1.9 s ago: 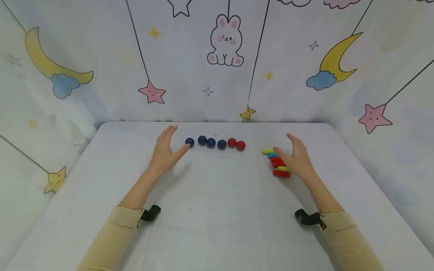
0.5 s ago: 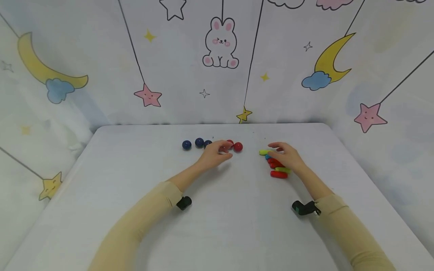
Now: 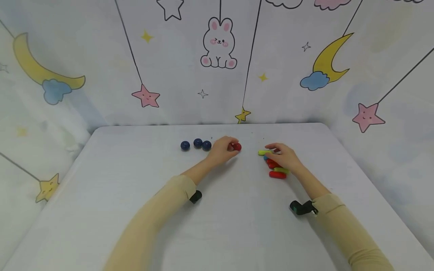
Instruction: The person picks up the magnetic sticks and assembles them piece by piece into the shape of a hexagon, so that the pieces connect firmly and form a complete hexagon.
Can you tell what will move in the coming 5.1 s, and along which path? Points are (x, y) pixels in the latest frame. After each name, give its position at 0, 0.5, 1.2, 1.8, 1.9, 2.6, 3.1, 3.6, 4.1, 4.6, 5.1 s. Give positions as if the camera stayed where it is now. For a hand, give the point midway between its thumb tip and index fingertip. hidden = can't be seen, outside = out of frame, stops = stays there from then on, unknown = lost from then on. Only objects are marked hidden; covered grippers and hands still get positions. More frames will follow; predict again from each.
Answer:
red magnetic ball: (237, 147) (237, 147) (239, 150) (238, 155) (238, 156) (222, 168) (204, 180) (195, 187) stops
yellow magnetic stick: (265, 152) (265, 152) (264, 153) (257, 154) (257, 154) (254, 155) (254, 155) (253, 156) (253, 156) (253, 154) (256, 147)
left hand: (239, 147) (241, 147) (243, 149) (241, 155) (241, 155) (224, 168) (206, 180) (197, 188) stops
right hand: (269, 151) (268, 152) (265, 153) (259, 154) (258, 154) (256, 156) (256, 156) (256, 156) (255, 156) (255, 155) (257, 149)

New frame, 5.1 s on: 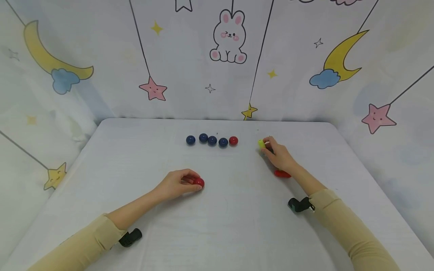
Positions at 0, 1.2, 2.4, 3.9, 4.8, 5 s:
yellow magnetic stick: (262, 145) (227, 175) (211, 183) stops
red magnetic ball: (233, 141) (233, 141) (233, 141) (231, 157) (223, 177) (223, 177)
right hand: (264, 147) (228, 177) (214, 180) (234, 155) (225, 178) (225, 177)

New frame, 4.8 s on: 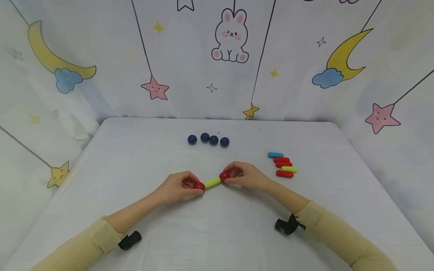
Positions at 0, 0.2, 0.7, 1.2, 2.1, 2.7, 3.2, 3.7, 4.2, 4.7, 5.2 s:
red magnetic ball: (199, 188) (199, 187) (200, 192) (200, 192) (200, 193) (199, 193) (193, 193) (189, 195) stops
red magnetic ball: (224, 177) (224, 177) (226, 178) (226, 178) (226, 178) (225, 178) (219, 178) (214, 177) stops
light blue magnetic stick: (275, 155) (275, 155) (275, 155) (276, 154) (246, 169) (237, 175) (232, 176) (228, 176) stops
dark blue magnetic ball: (224, 142) (224, 142) (224, 142) (224, 142) (224, 142) (224, 142) (224, 142) (224, 142) (225, 142) (233, 158) (241, 173)
left hand: (202, 189) (208, 185) (224, 180) stops
right hand: (226, 177) (227, 177) (233, 173) (276, 154) (244, 170) (234, 177) (230, 177) (229, 161) (225, 141) (233, 157) (242, 172)

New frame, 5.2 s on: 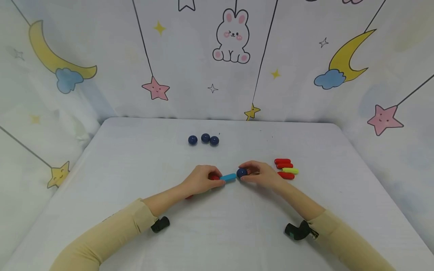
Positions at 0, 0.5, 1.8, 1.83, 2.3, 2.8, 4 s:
red magnetic ball: (189, 196) (189, 196) (187, 200) (187, 200) (182, 200) (180, 201) hidden
dark blue magnetic ball: (242, 174) (240, 174) (238, 176) (238, 176) (233, 174) (231, 174) (220, 175)
red magnetic stick: (283, 161) (283, 161) (281, 159) (281, 159) (258, 162) (245, 170) (232, 175)
left hand: (224, 181) (225, 181) (237, 178) (237, 178) (232, 177) (231, 177) (229, 178)
right hand: (242, 173) (241, 174) (284, 159) (283, 159) (260, 163) (246, 171) (227, 152)

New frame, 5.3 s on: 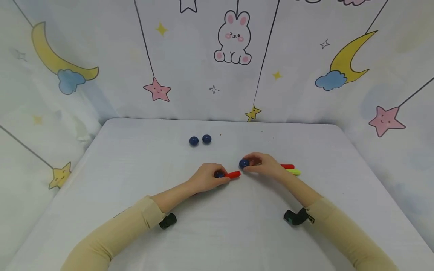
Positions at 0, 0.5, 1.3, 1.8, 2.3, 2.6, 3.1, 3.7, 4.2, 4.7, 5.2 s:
dark blue magnetic ball: (244, 164) (245, 172) (241, 174) (241, 174) (239, 174) (238, 174) (235, 174) (227, 173) (222, 172) stops
red magnetic stick: (288, 166) (288, 166) (288, 166) (285, 166) (272, 163) (256, 170) (248, 172) (241, 173) (236, 173) stops
left hand: (230, 179) (230, 179) (240, 176) (240, 176) (237, 176) (236, 176) (234, 176) (236, 177) (231, 175) stops
right hand: (245, 164) (246, 173) (252, 168) (289, 165) (273, 166) (257, 172) (247, 174) (240, 175) (228, 149) (210, 138) (210, 140)

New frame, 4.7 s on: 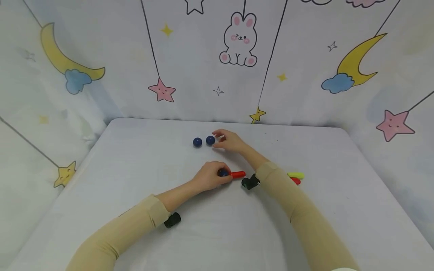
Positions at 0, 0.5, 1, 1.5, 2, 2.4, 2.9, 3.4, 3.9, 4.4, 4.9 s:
red magnetic ball: hidden hidden hidden hidden hidden hidden hidden (145, 212) (145, 214) (168, 222) (188, 214)
yellow magnetic stick: hidden hidden hidden hidden hidden hidden hidden (160, 203) (160, 202) (171, 204) (182, 200)
dark blue magnetic ball: (223, 173) (223, 174) (223, 174) (223, 174) (223, 174) (223, 172) (222, 163) (221, 164) (221, 164) (221, 164) (222, 161)
red magnetic stick: (238, 175) (238, 175) (238, 175) (238, 174) (238, 174) (238, 174) (236, 167) stops
dark blue magnetic ball: (210, 140) (210, 140) (203, 148) (227, 153) (253, 169) (251, 173) (248, 169) stops
left hand: (232, 177) (232, 177) (232, 177) (232, 177) (233, 177) (233, 176) (231, 165) (201, 173) (158, 206) (171, 210) (184, 203)
right hand: (214, 140) (214, 142) (202, 149) (226, 153) (251, 168) (249, 171) (247, 168) stops

